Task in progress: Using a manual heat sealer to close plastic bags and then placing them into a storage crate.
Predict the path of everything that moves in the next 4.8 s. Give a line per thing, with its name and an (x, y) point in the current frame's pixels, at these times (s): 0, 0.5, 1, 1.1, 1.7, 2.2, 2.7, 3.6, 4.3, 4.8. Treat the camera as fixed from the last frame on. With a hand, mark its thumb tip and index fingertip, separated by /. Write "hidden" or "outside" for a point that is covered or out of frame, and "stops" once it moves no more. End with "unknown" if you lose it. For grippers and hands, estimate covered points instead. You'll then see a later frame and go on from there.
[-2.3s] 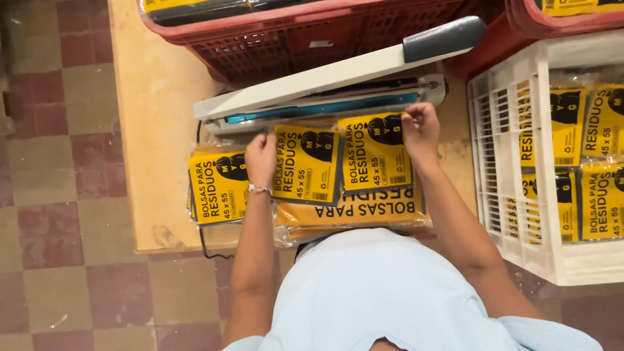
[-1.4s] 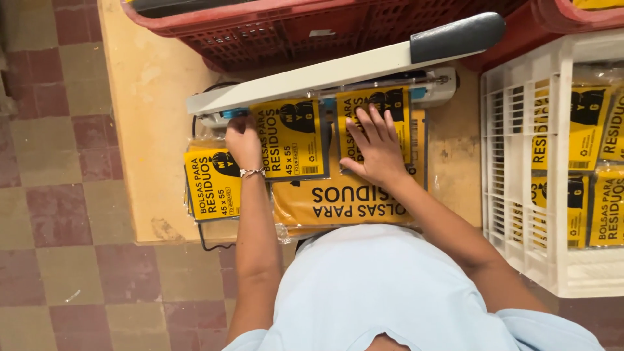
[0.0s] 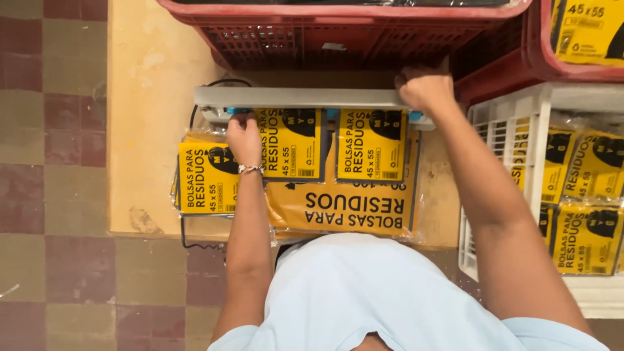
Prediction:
white heat sealer lever with black handle: (327, 98) (325, 98) (325, 98) (325, 99) (326, 98) (350, 90) stops
small yellow pack of trash bags: (291, 144) (290, 145) (289, 145) (288, 146) (287, 145) (292, 151) (322, 148) outside hidden hidden
small yellow pack of trash bags: (372, 145) (372, 145) (372, 145) (372, 145) (372, 145) (368, 144) (352, 150) (598, 168) hidden hidden
small yellow pack of trash bags: (211, 176) (211, 176) (211, 176) (211, 176) (211, 176) (211, 176) (211, 176) (211, 176) (225, 179) (201, 187)
left hand: (251, 117)/(252, 119) (265, 132)/(253, 130) (265, 138)/(250, 133) (266, 138)/(250, 133) (277, 140)/(262, 134) (275, 152)/(272, 138) (333, 154)/(321, 134) (299, 187)/(293, 180) (203, 166)/(188, 165) (184, 182)/(177, 170)
right hand: (400, 83)/(414, 100) (370, 76)/(406, 85) (376, 92)/(402, 92) (376, 92)/(403, 93) (375, 94)/(398, 84) (396, 140)/(402, 141) (382, 162)/(381, 149) outside (321, 198)/(317, 171) (236, 181)/(251, 170)

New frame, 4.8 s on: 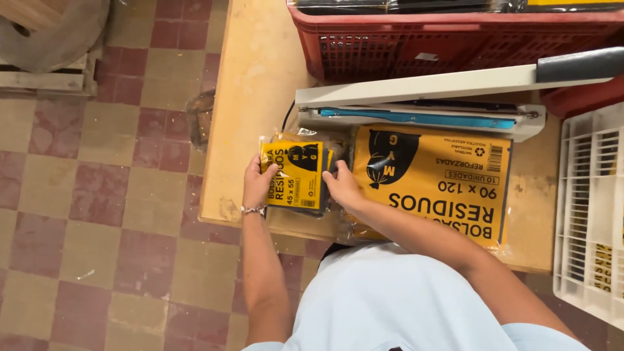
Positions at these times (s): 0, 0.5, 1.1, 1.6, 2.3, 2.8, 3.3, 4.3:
white heat sealer lever with black handle: (463, 82) (463, 82) (463, 82) (463, 82) (416, 99) (415, 100) (417, 97) (442, 87)
small yellow pack of trash bags: (292, 175) (351, 180) (375, 146) (371, 142) (372, 144) (373, 146) (376, 146) (377, 138)
small yellow pack of trash bags: (304, 179) (374, 186) (456, 146) stops
left hand: (280, 167)/(275, 156) (323, 157)/(325, 154) (349, 121)/(350, 125) (349, 114)/(348, 117) (349, 117)/(346, 120) (355, 125)/(342, 129) (357, 130)/(341, 132) (361, 135)/(353, 126)
right hand: (322, 172)/(334, 164) (416, 167)/(410, 162) (488, 128)/(507, 110) (425, 162)/(442, 128) (496, 83)/(507, 89) (479, 71)/(495, 82) (469, 84)/(495, 79) (510, 118)/(514, 119)

